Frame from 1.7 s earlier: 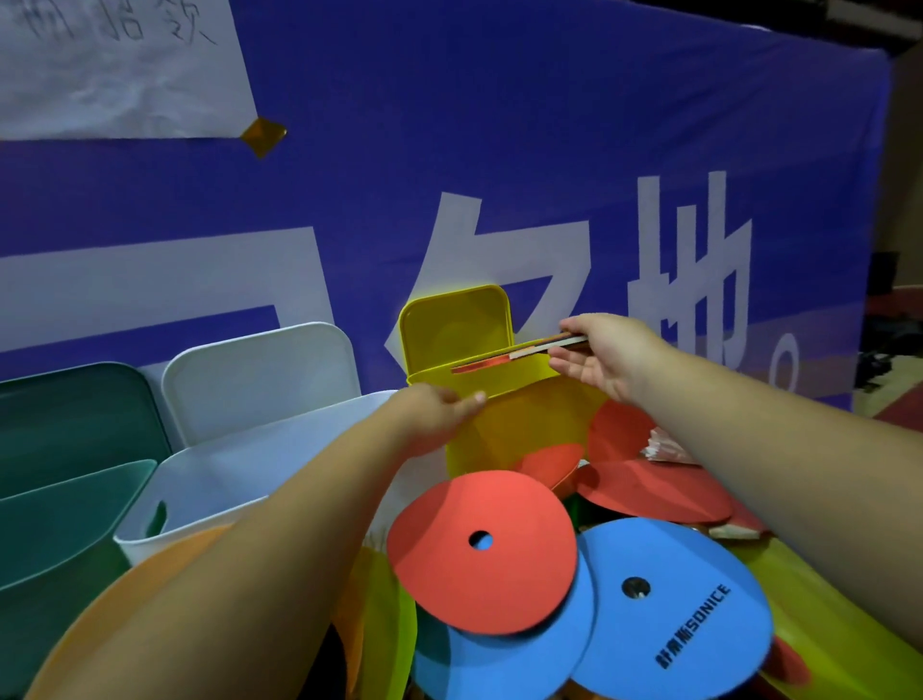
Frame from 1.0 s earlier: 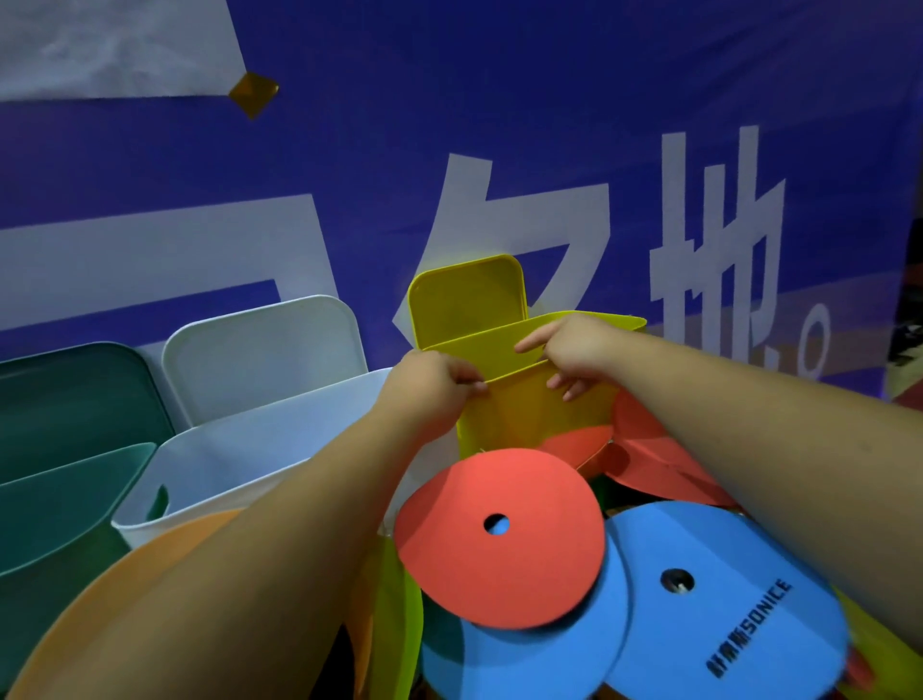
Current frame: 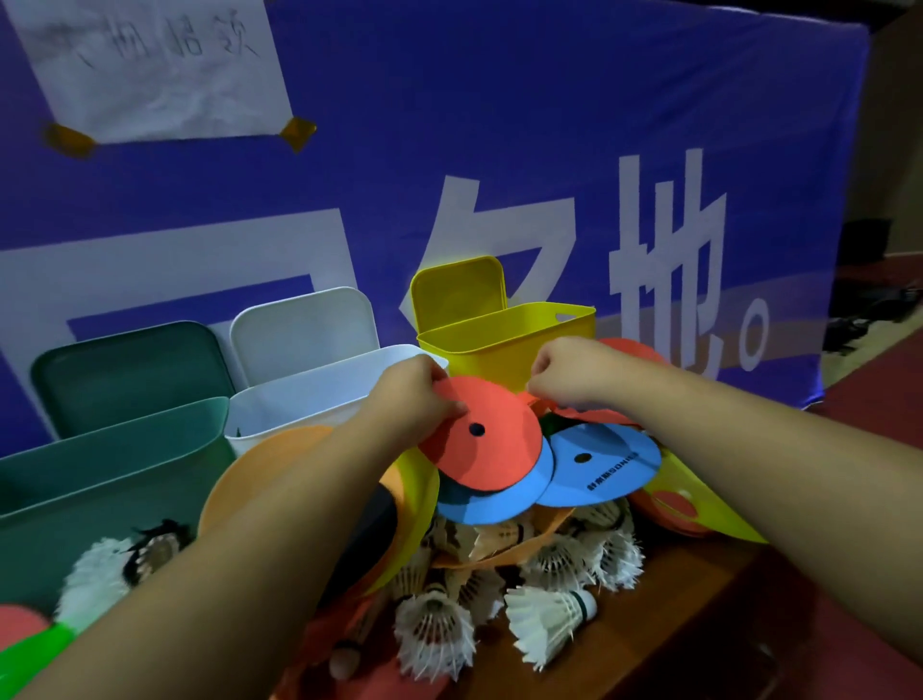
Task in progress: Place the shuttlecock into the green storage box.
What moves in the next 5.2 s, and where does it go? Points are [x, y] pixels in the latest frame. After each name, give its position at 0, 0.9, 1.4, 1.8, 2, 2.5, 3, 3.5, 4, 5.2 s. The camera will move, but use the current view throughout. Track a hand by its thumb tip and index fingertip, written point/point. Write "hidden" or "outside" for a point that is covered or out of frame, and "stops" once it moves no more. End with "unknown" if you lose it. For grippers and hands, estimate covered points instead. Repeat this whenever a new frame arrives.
flat red disc: [480, 432] [285, 438] [31, 503] outside outside outside stops
flat blue disc: [495, 495] [448, 387] [205, 418] outside outside outside outside stops
white shuttlecock: hidden hidden outside outside outside outside outside outside outside [64, 468]
left hand: [466, 401]/[445, 381] [215, 412]/[225, 411] outside outside outside outside outside outside outside outside
right hand: [540, 386]/[549, 397] [468, 351]/[459, 343] [250, 402]/[247, 384] [47, 474]/[13, 464] outside outside outside outside outside [62, 510]/[80, 480]

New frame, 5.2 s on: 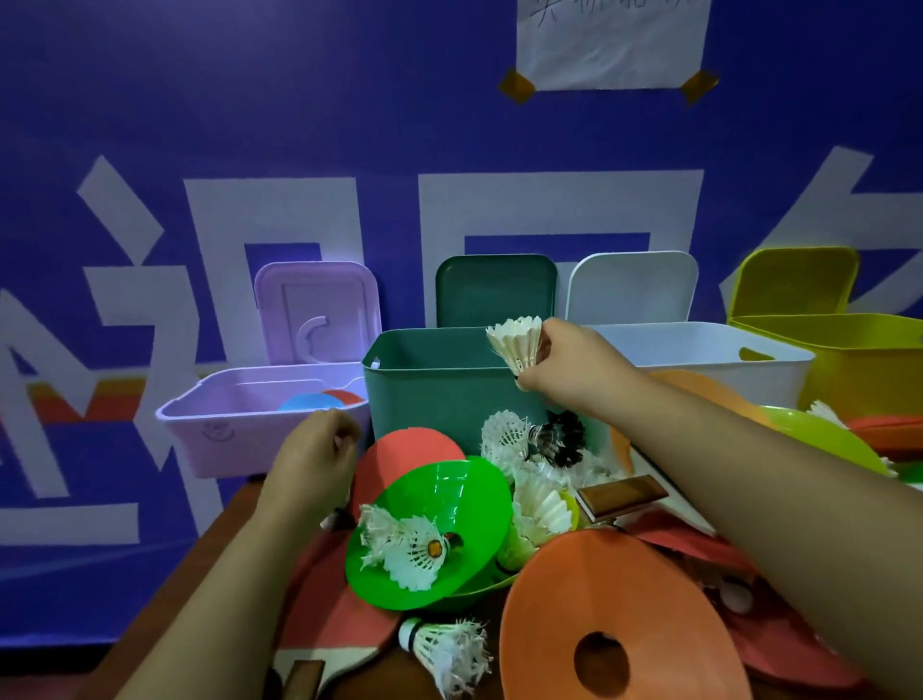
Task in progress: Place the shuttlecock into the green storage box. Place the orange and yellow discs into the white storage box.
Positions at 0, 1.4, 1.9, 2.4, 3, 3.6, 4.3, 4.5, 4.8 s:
white shuttlecock: [330, 518] [351, 413] [412, 314] hidden hidden hidden hidden hidden hidden
black shuttlecock: [557, 437] [543, 444] [537, 411] [535, 384] [555, 339] hidden hidden hidden hidden
orange cone disc: [609, 647] [609, 647] [609, 647] [609, 647] [609, 647] [609, 647] [609, 647] [609, 647] [594, 675]
left hand: [343, 441]/[358, 437] [342, 430]/[332, 430] [385, 333]/[378, 331] [405, 366]/[406, 371] [405, 363]/[397, 392] [405, 364]/[398, 394] [493, 440]/[478, 421] [528, 604]/[505, 555] outside
right hand: [526, 377]/[538, 359] [560, 430]/[547, 427] [567, 403]/[547, 398] [581, 387]/[560, 380] [588, 374]/[591, 334] [573, 391]/[543, 377] [742, 470]/[702, 462] [765, 571]/[735, 568] [721, 654]/[760, 655]

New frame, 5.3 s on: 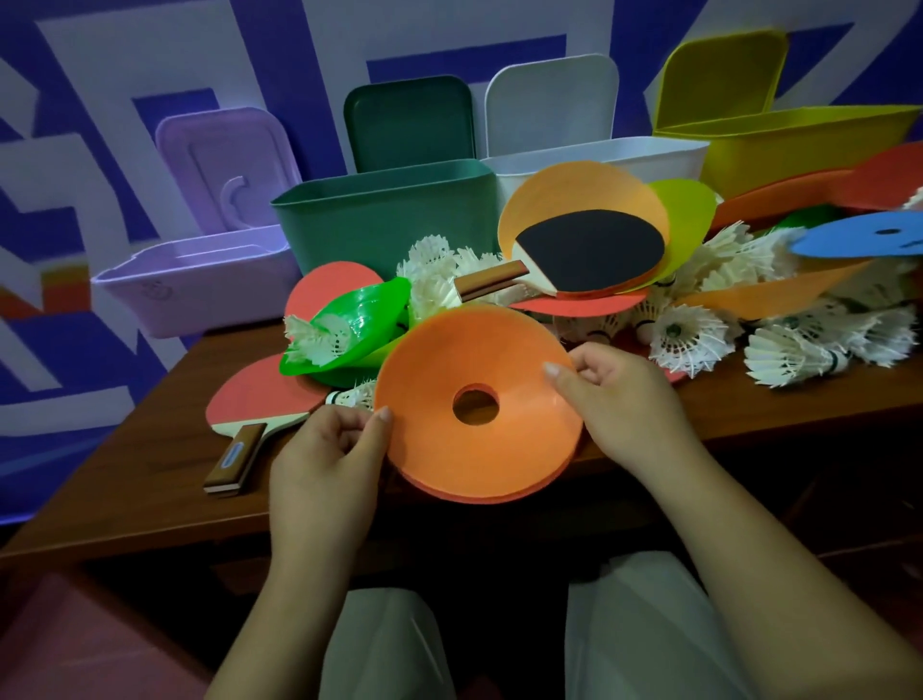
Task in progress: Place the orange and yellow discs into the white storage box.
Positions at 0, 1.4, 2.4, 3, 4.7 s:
orange cone disc: [477, 404] [695, 86] hidden hidden hidden
red cone disc: [483, 499] [546, 107] hidden hidden hidden
light orange cone disc: [581, 202] [581, 202] [594, 196] [579, 157] [530, 160]
yellow cone disc: [688, 219] [688, 219] [688, 219] [670, 190] [678, 133]
left hand: [384, 407]/[380, 432] [484, 141]/[497, 151] [541, 173]/[528, 178] [506, 149]/[522, 145] [496, 158]/[489, 149]
right hand: [552, 364]/[558, 387] [751, 117]/[745, 111] [677, 150]/[667, 163] [689, 152]/[681, 151] [684, 146]/[676, 152]

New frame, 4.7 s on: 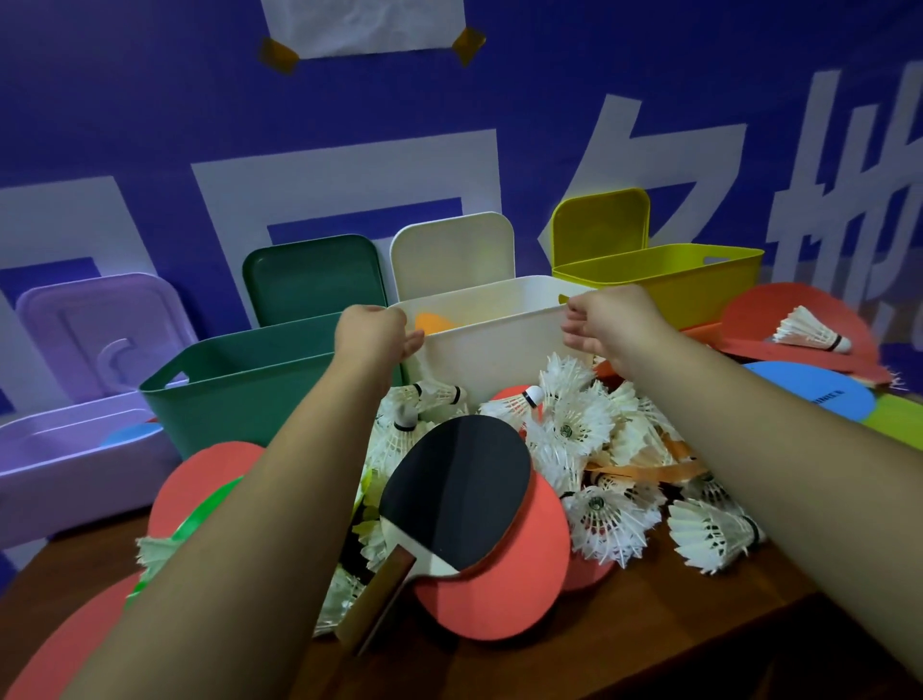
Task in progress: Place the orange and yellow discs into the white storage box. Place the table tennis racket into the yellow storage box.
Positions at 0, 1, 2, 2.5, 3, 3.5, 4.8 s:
red table tennis racket: [72, 642] [72, 642] [72, 642] [115, 640] [100, 643] [85, 640] outside
green cone disc: [195, 522] [195, 522] [195, 522] [195, 522] [195, 522] [211, 557] [240, 405]
left hand: [395, 326]/[389, 313] [380, 608]/[361, 593] [170, 656]/[165, 612] outside outside outside outside
right hand: [574, 310]/[569, 311] [526, 532]/[494, 534] [279, 638]/[255, 636] [249, 688]/[227, 690] [211, 672]/[192, 658] [253, 589]/[286, 592] [285, 393]/[300, 395]

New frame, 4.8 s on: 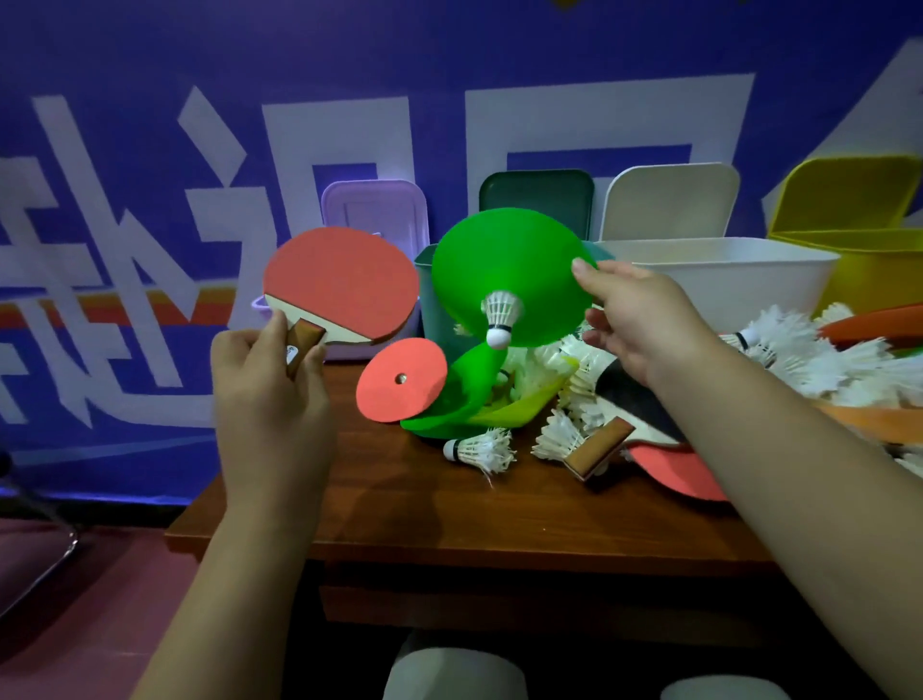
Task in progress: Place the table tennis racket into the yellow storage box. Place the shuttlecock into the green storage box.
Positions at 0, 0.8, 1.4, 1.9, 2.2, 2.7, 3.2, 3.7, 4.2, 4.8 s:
red table tennis racket: [340, 286] [464, 243] [632, 223] [633, 209] [698, 189] [885, 188] [919, 236] hidden hidden hidden
green cone disc: [513, 277] [615, 261] [839, 190] [791, 183] hidden hidden hidden hidden hidden hidden
orange cone disc: [874, 325] [874, 325] [874, 325] [874, 325] [874, 325] [874, 325] [874, 325] [874, 325] [885, 330] [886, 288]
left hand: [310, 352]/[284, 315] [436, 299]/[415, 267] [614, 253]/[600, 235] [626, 233]/[609, 216] [683, 210]/[675, 197] [862, 182]/[840, 195] [892, 221]/[875, 222] [911, 221]/[920, 218] outside outside
right hand: [573, 265]/[577, 272] [678, 275]/[670, 283] [897, 210]/[877, 225] [845, 196]/[822, 212] [830, 233]/[802, 235] outside outside outside outside outside

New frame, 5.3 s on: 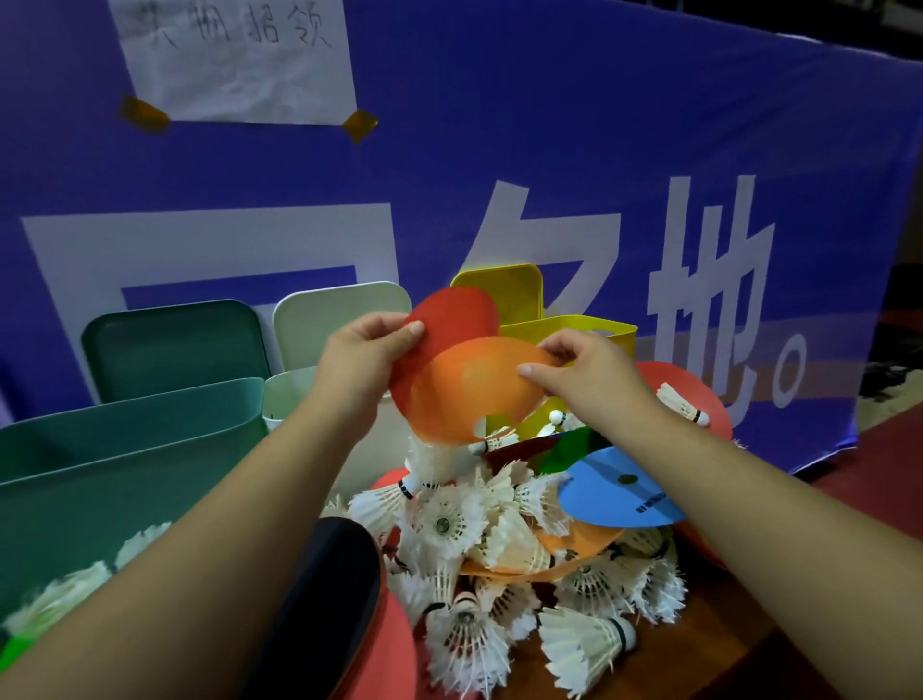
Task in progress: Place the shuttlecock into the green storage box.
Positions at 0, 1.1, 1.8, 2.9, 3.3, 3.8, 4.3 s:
white shuttlecock: [241, 542] [241, 542] [232, 551] [154, 397] [166, 416] [170, 422] hidden
white shuttlecock: hidden [52, 666] hidden outside outside outside hidden
left hand: [421, 328]/[421, 327] [227, 422]/[247, 431] [111, 603]/[121, 579] outside outside outside [57, 425]/[73, 416]
right hand: [518, 366]/[533, 356] [418, 380]/[410, 366] [232, 550]/[222, 530] [176, 376]/[168, 365] [175, 404]/[162, 396] [171, 436]/[158, 403] [170, 447]/[153, 437]

